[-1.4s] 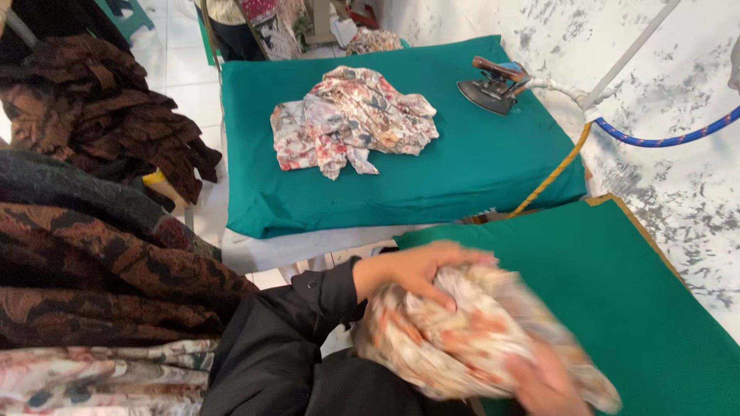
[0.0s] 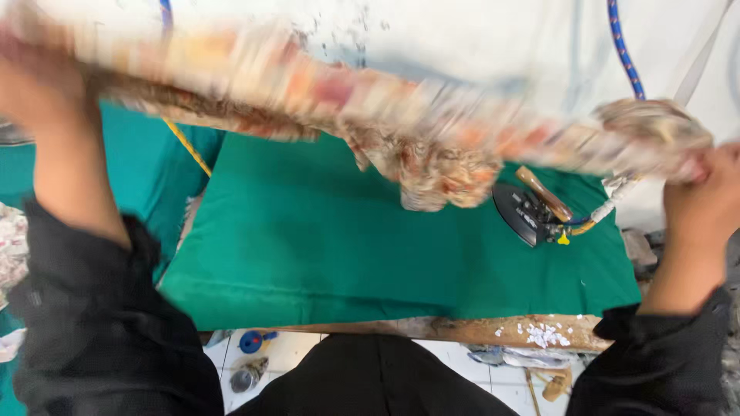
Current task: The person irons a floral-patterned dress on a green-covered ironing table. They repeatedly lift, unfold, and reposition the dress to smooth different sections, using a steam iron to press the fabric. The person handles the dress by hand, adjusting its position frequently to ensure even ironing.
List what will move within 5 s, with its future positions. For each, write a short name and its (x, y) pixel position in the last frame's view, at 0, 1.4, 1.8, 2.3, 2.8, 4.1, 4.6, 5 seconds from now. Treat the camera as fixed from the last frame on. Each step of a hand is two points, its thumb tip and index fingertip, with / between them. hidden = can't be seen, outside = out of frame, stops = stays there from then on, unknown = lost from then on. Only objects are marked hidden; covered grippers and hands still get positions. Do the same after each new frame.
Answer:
cream and orange floral dress: (387, 121) (324, 210) (323, 211) (324, 211) (375, 174) (280, 214) (302, 214) (297, 215)
right hand: (672, 167)/(678, 168) (516, 298)/(524, 300) (522, 296)/(529, 301) (515, 324)/(509, 327) (587, 197)/(572, 186) (518, 295)/(511, 293) (495, 290)/(498, 275) (536, 206)/(553, 181)

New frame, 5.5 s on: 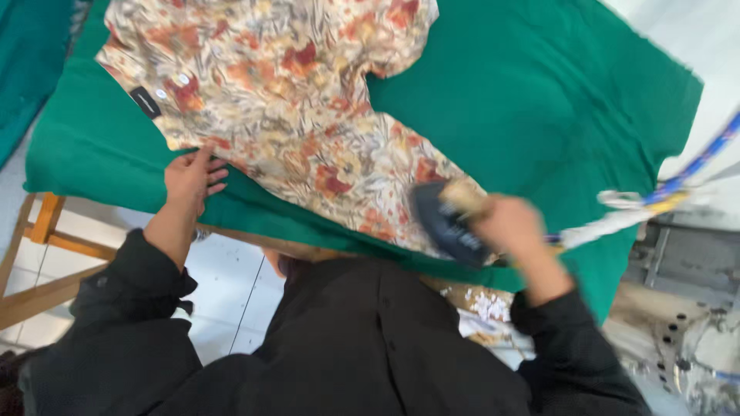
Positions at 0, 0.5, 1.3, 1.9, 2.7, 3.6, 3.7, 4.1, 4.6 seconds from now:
cream and orange floral dress: (283, 98) (289, 78) (294, 90) (279, 91) (261, 119) (247, 86) (259, 82) (271, 114) (228, 79)
black steam iron with wooden handle: (454, 220) (342, 141) (446, 142) (485, 216) (568, 167) stops
left hand: (211, 147)/(215, 156) (212, 143)/(211, 155) (184, 129)/(199, 137) (181, 128)/(189, 141) (164, 250)/(152, 230) (313, 191)/(268, 162) (267, 188)/(229, 150) outside outside
right hand: (479, 224)/(488, 216) (357, 135)/(353, 122) (463, 128)/(478, 110) (513, 209)/(519, 201) (456, 205)/(469, 205) (448, 41)/(450, 56) (542, 16)/(529, 32) (519, 163)/(508, 151) (503, 130)/(531, 70)

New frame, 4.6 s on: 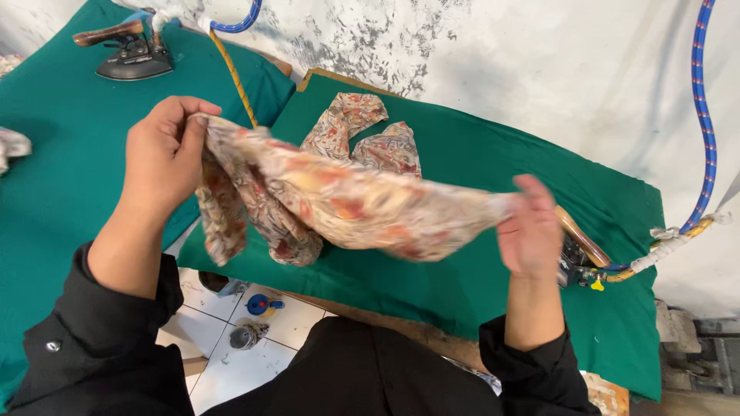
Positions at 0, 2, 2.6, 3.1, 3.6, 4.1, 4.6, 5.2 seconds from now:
cream and orange floral dress: (335, 191) (410, 13) (379, 189) (376, 197) (385, 204) (379, 204) (374, 198) (371, 203)
left hand: (201, 114)/(215, 112) outside (286, 243)/(292, 236) (291, 217)/(281, 208) (304, 177)/(314, 178) (278, 161)/(268, 148) (282, 257)/(282, 246) (289, 224)/(284, 216)
right hand: (500, 206)/(509, 176) (690, 178)/(679, 174) (477, 320)/(471, 314) (444, 286)/(465, 269) (451, 309)/(473, 290) (457, 328)/(478, 309) (457, 309)/(475, 292) (474, 259)/(481, 252)

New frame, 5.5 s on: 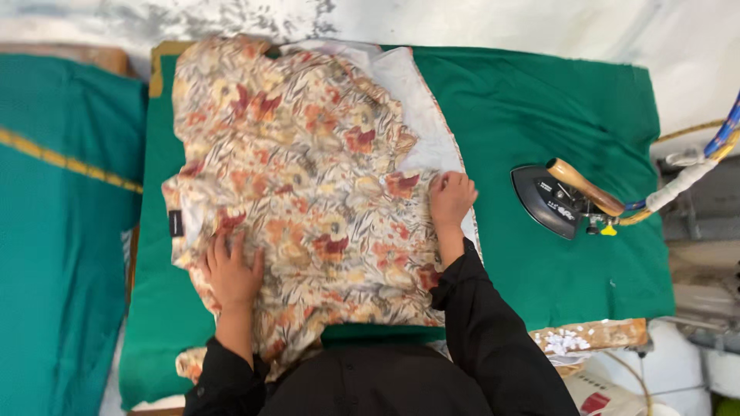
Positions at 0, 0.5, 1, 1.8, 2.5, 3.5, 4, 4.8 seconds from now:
cream and orange floral dress: (318, 202) (319, 200) (318, 197) (318, 188) (309, 181) (307, 174) (320, 168) (316, 193)
black steam iron with wooden handle: (560, 199) (560, 199) (560, 199) (536, 178) (389, 271) (422, 255) (272, 246) (422, 198)
left hand: (261, 248)/(243, 231) (267, 250)/(243, 223) (313, 300)/(327, 298) (302, 282)/(281, 288) (287, 281)/(270, 290) (202, 288)/(186, 293) (225, 273)/(209, 281) outside
right hand: (439, 174)/(446, 170) (439, 207)/(451, 179) (439, 264)/(453, 236) (543, 165)/(557, 153) (401, 246)/(394, 232) (446, 236)/(439, 224) (302, 224)/(286, 212) (441, 185)/(441, 164)

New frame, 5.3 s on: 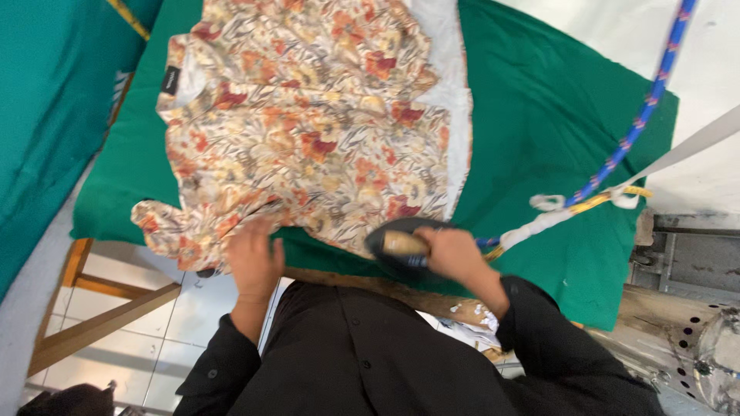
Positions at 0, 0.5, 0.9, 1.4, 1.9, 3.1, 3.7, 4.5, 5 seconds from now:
cream and orange floral dress: (312, 121) (299, 119) (315, 107) (304, 169) (292, 148) (269, 167) (271, 162) (316, 183) (323, 194)
black steam iron with wooden handle: (410, 246) (493, 153) (543, 172) (543, 172) (543, 172) (359, 104) (414, 242) (502, 116) (502, 116)
left hand: (277, 243)/(263, 223) (203, 269)/(188, 261) (203, 218)/(187, 212) (146, 245)/(135, 222) (364, 233)/(368, 217) (126, 162)/(123, 161) (127, 170)/(110, 168) (373, 259)/(375, 252) (214, 153)/(204, 148)
right hand: (434, 243)/(429, 229) (504, 142)/(511, 135) (457, 199)/(474, 196) (424, 307)/(433, 308) (471, 241)/(472, 240) (378, 96)/(384, 90) (441, 249)/(434, 228) (481, 292)/(485, 290) (374, 127)/(390, 115)

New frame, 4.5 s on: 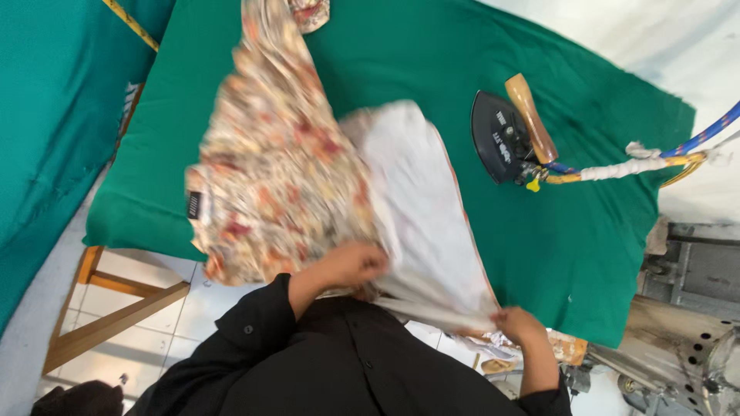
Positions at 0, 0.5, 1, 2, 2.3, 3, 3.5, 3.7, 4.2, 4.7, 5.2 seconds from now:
cream and orange floral dress: (324, 191) (333, 203) (303, 224) (259, 280) (258, 303) (233, 311) (300, 176) (310, 186) (309, 180) stops
left hand: (379, 272)/(380, 266) (224, 165)/(214, 160) (248, 208)/(219, 196) (169, 254)/(159, 239) (123, 272)/(125, 269) outside outside (243, 31)/outside (205, 74)/(199, 67) (306, 69)/(306, 62) (283, 236)/(287, 211)
right hand: (487, 306)/(491, 303) (382, 141)/(398, 129) (430, 198)/(426, 191) (456, 273)/(465, 254) (469, 305)/(478, 287) (618, 352)/(607, 348) (473, 145)/(484, 132) (426, 153)/(454, 132) (427, 169)/(449, 153) (457, 141)/(459, 135) (417, 266)/(422, 270)

